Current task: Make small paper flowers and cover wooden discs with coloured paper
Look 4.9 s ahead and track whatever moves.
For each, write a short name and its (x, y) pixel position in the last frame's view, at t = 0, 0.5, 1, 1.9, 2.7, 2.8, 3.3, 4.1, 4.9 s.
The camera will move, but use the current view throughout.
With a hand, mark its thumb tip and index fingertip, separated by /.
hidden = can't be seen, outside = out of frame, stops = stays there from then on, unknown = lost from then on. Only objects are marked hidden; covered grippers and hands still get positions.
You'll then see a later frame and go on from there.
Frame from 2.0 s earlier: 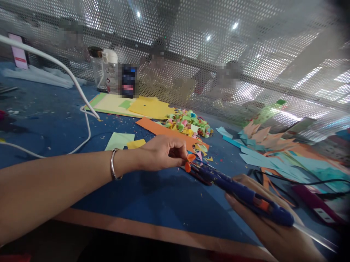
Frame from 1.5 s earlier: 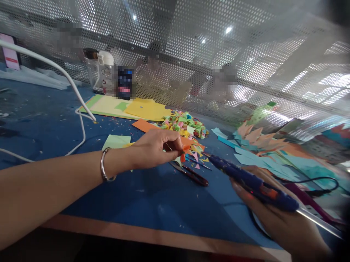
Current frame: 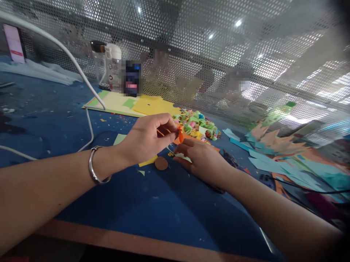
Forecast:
small orange paper flower: (180, 135) (180, 135) (178, 142) (182, 150) (183, 148) (183, 148) (184, 147) (187, 142) (189, 143)
left hand: (178, 136)/(177, 136) (177, 138)/(176, 137) (175, 142)/(175, 143) (178, 149)/(179, 152) (179, 149)/(178, 150) (179, 149)/(177, 150) (180, 149)/(178, 148) (179, 143)/(182, 144) (182, 144)/(183, 148)
right hand: (177, 157)/(176, 156) (174, 154)/(175, 157) (194, 148)/(190, 151) (196, 151)/(190, 153) (196, 150)/(193, 151) (196, 150)/(193, 151) (194, 150)/(190, 147) (190, 149)/(187, 145) (191, 150)/(190, 149)

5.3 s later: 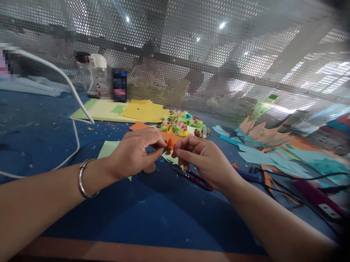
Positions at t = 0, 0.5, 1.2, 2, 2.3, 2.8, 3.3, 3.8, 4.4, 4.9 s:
small orange paper flower: (170, 146) (170, 147) (169, 149) (166, 147) (168, 148) (169, 149) (168, 147) (170, 153) (170, 150) (170, 148)
left hand: (163, 147)/(165, 150) (163, 149)/(164, 152) (161, 151)/(163, 154) (161, 149)/(160, 150) (163, 149)/(160, 150) (165, 152)/(161, 152) (161, 149)/(162, 151) (166, 154)/(164, 154) stops

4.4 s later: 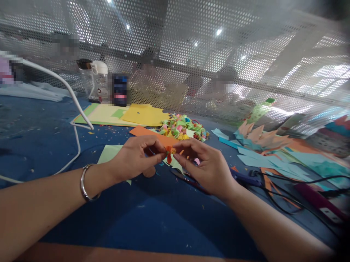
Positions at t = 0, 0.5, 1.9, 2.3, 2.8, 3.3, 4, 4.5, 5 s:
small orange paper flower: (170, 154) (169, 152) (168, 147) (167, 148) (165, 149) (194, 123) hidden hidden hidden
long orange paper strip: (163, 139) (163, 139) (163, 139) (163, 139) (163, 139) (163, 139) (173, 149) (181, 147) (175, 139)
left hand: (163, 155)/(163, 156) (165, 156)/(164, 153) (162, 152)/(163, 154) (162, 151)/(163, 153) (160, 150)/(161, 149) (188, 126)/(190, 125) (166, 144)/(176, 139) (172, 134)/(185, 133) (164, 120)/(178, 120)
right hand: (175, 155)/(172, 150) (175, 156)/(174, 150) (175, 156)/(174, 149) (177, 155)/(175, 150) (189, 145)/(187, 142) (207, 132)/(206, 132) (192, 147)/(193, 149) (192, 139)/(192, 146) (194, 137)/(193, 139)

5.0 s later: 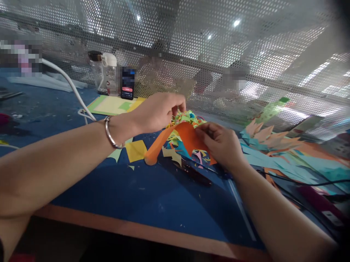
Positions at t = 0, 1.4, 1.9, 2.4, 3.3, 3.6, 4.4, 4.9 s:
long orange paper strip: (177, 130) (183, 110) (184, 129) (183, 138) (175, 124) (172, 110) (180, 92) (169, 111)
left hand: (168, 112)/(182, 113) (160, 136)/(164, 133) (178, 136)/(172, 133) (183, 136)/(175, 139) (184, 129)/(181, 139) (184, 132)/(180, 144) (174, 134)/(175, 140) (181, 137)/(185, 137)
right hand: (197, 131)/(196, 133) (206, 122)/(207, 124) (191, 128)/(193, 132) (184, 133)/(184, 137) (180, 140)/(187, 126) (175, 149)/(182, 123) (172, 150)/(176, 133) (172, 149)/(181, 132)

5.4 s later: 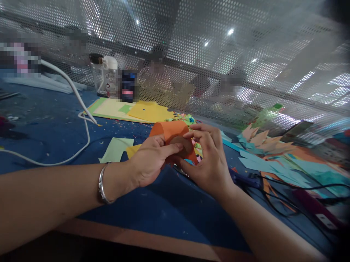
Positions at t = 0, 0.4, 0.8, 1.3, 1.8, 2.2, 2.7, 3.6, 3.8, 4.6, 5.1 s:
long orange paper strip: (171, 131) (170, 127) (175, 128) (179, 128) (169, 120) (168, 121) (163, 117) (162, 114) (162, 114) (164, 121) (169, 123)
larger wooden disc: (180, 147) (178, 143) (179, 145) (179, 146) (169, 132) (168, 133) (164, 127) (163, 124) (162, 124) (167, 132) (173, 137)
dark red-handled snips: (197, 181) (197, 181) (197, 181) (197, 181) (197, 181) (190, 173) (195, 166) (195, 158) (198, 155) (195, 145) (194, 141)
left hand: (189, 146)/(191, 144) (187, 141)/(187, 141) (190, 144)/(184, 143) (194, 146)/(189, 128) (178, 132)/(177, 128) (173, 132)/(174, 129) (169, 126)/(170, 121) (169, 123)/(169, 118) (168, 123)/(169, 118) (173, 131)/(174, 126) (179, 136)/(178, 131)
right hand: (174, 153)/(184, 138) (184, 145)/(192, 135) (187, 140)/(189, 136) (187, 141)/(188, 144) (184, 152)/(188, 156) (197, 177)/(197, 179) (199, 170)/(201, 171) (198, 165)/(192, 159) (199, 162)/(196, 156) (189, 147)/(190, 152) (192, 139)/(196, 148)

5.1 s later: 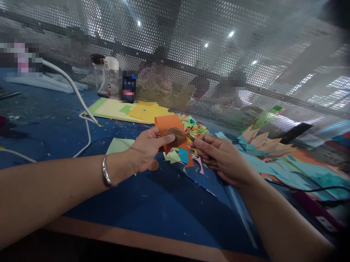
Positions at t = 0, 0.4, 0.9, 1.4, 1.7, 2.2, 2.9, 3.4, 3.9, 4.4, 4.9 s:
long orange paper strip: (170, 124) (175, 130) (178, 129) (184, 130) (184, 130) (184, 131) (181, 125) (184, 128) (182, 126) (177, 125) (180, 129)
larger wooden disc: (174, 138) (181, 143) (181, 144) (179, 144) (178, 144) (177, 145) (175, 140) (179, 144) (178, 142) (178, 141) (182, 142)
left hand: (180, 137)/(179, 132) (188, 143)/(188, 136) (188, 143)/(184, 139) (186, 144)/(185, 139) (186, 144)/(185, 141) (185, 145)/(185, 138) (180, 142)/(178, 135) (184, 145)/(177, 135) (187, 144)/(181, 139) (187, 144)/(184, 134) (192, 145)/(189, 140)

